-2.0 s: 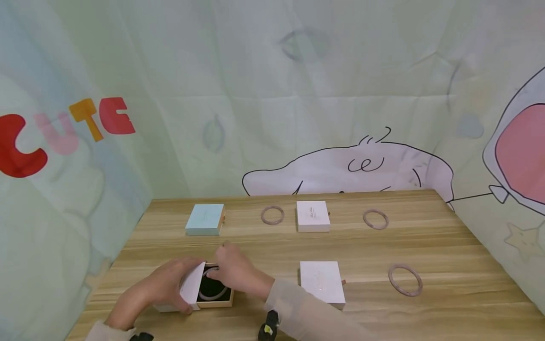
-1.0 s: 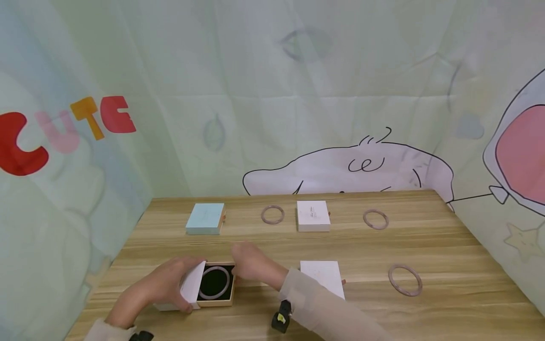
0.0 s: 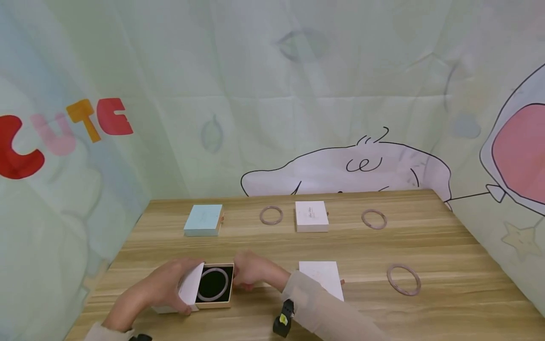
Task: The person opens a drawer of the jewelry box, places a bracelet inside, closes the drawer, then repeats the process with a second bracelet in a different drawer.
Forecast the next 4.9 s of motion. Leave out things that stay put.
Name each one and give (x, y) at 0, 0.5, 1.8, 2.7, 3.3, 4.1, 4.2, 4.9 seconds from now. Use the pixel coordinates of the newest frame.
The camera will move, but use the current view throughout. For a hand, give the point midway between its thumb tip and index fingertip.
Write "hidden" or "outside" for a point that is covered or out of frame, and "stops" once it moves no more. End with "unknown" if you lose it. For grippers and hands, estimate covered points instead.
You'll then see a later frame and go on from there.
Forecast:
right hand: (232, 280) (230, 283) (227, 283) (222, 283) (220, 282) (218, 282) stops

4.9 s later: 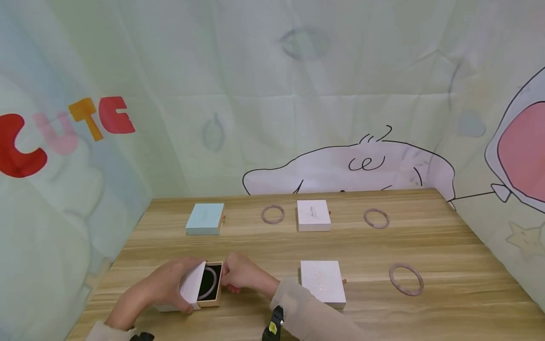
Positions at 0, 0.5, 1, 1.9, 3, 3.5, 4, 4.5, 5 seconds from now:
right hand: (216, 282) (215, 281) (214, 282) (210, 282) (205, 283) (203, 283) stops

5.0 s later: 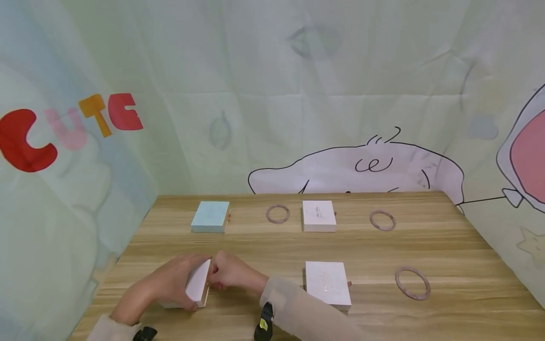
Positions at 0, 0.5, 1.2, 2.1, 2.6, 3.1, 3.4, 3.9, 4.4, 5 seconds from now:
left hand: (197, 280) (202, 275) (206, 250) (208, 233) (209, 223) (212, 214) (214, 210) (214, 209) (210, 211) (214, 214)
right hand: (205, 281) (208, 270) (211, 250) (222, 229) (226, 220) (228, 216) (226, 214) (227, 214) (222, 215) (224, 217)

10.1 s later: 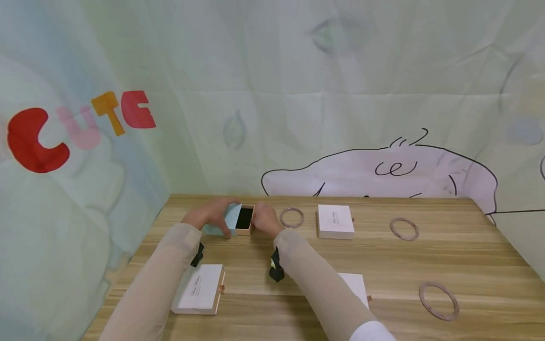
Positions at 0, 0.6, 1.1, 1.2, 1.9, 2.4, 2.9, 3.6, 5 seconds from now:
right hand: (246, 220) (248, 220) (250, 219) (251, 219) (253, 219) (255, 218) (257, 219) (259, 217) (271, 211)

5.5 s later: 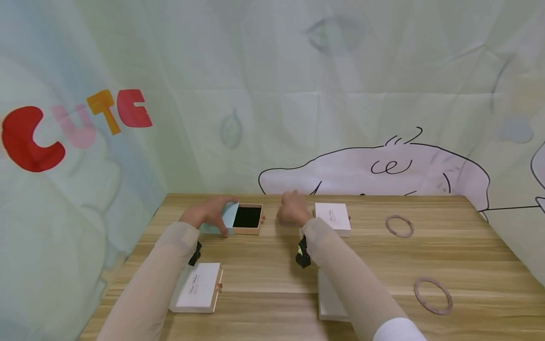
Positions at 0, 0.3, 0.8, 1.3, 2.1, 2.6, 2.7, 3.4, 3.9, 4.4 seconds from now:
right hand: (274, 213) (277, 214) (274, 218) (273, 218) (271, 215) (271, 209) (269, 209) (261, 208) (255, 209) (249, 208)

